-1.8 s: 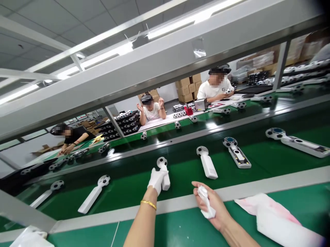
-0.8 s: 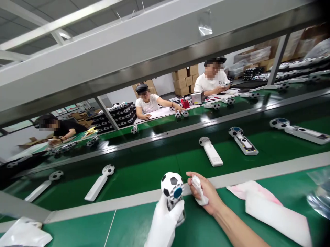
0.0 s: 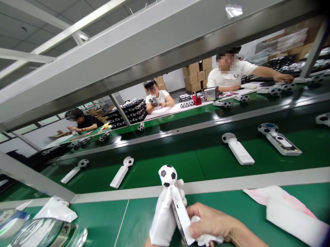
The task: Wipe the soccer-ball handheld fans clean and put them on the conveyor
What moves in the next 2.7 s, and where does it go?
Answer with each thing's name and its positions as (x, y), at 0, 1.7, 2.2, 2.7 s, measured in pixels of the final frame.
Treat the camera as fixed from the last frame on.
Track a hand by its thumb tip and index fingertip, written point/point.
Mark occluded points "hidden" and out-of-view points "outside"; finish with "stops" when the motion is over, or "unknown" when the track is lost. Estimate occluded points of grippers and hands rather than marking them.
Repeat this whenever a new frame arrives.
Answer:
white soccer-ball handheld fan: (176, 203) (194, 222) (202, 228) (202, 233)
white wiping cloth: hidden (214, 187) (206, 191) (195, 197)
left hand: (170, 191)/(176, 188) (190, 199)/(197, 199) (194, 218)/(203, 222) (203, 226)/(208, 232)

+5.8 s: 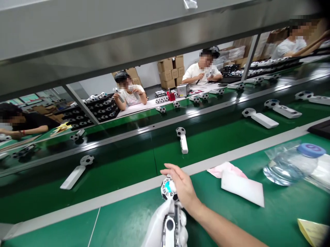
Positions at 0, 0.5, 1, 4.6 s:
white soccer-ball handheld fan: (170, 214) (169, 208) (182, 221) (191, 142)
white soccer-ball handheld fan: (76, 174) (76, 174) (76, 174) (168, 219)
white wiping cloth: (173, 185) (176, 175) (167, 197) (167, 205)
left hand: (172, 200)/(183, 214) (171, 205)/(174, 204) (182, 209)/(187, 210) (183, 213)/(184, 206)
right hand: (172, 171)/(165, 166) (170, 173)/(166, 170) (165, 186)/(158, 184) (167, 194)/(160, 196)

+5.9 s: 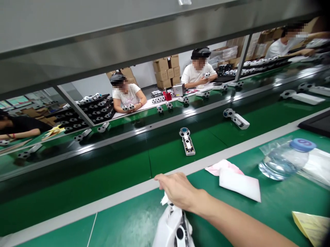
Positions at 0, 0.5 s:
white wiping cloth: (165, 199) (186, 178)
right hand: (163, 186)/(154, 181) (181, 163)/(179, 161)

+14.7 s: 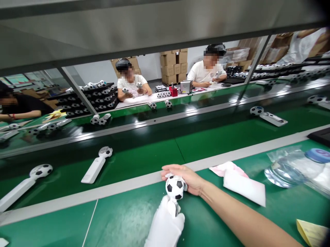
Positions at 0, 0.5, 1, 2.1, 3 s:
white soccer-ball handheld fan: (173, 204) (172, 212) (173, 209) (175, 217) (167, 148)
white soccer-ball handheld fan: (96, 166) (96, 166) (96, 166) (96, 166) (137, 152)
white wiping cloth: (176, 178) (175, 176) (174, 173) (166, 190) (191, 176)
left hand: (181, 206)/(179, 200) (181, 207)/(181, 205) (172, 200)/(181, 204) (180, 208)/(183, 207) (145, 156)/(136, 144)
right hand: (170, 170)/(164, 168) (166, 185)/(157, 182) (165, 168)/(157, 167) (164, 172)/(159, 168) (185, 161)/(182, 157)

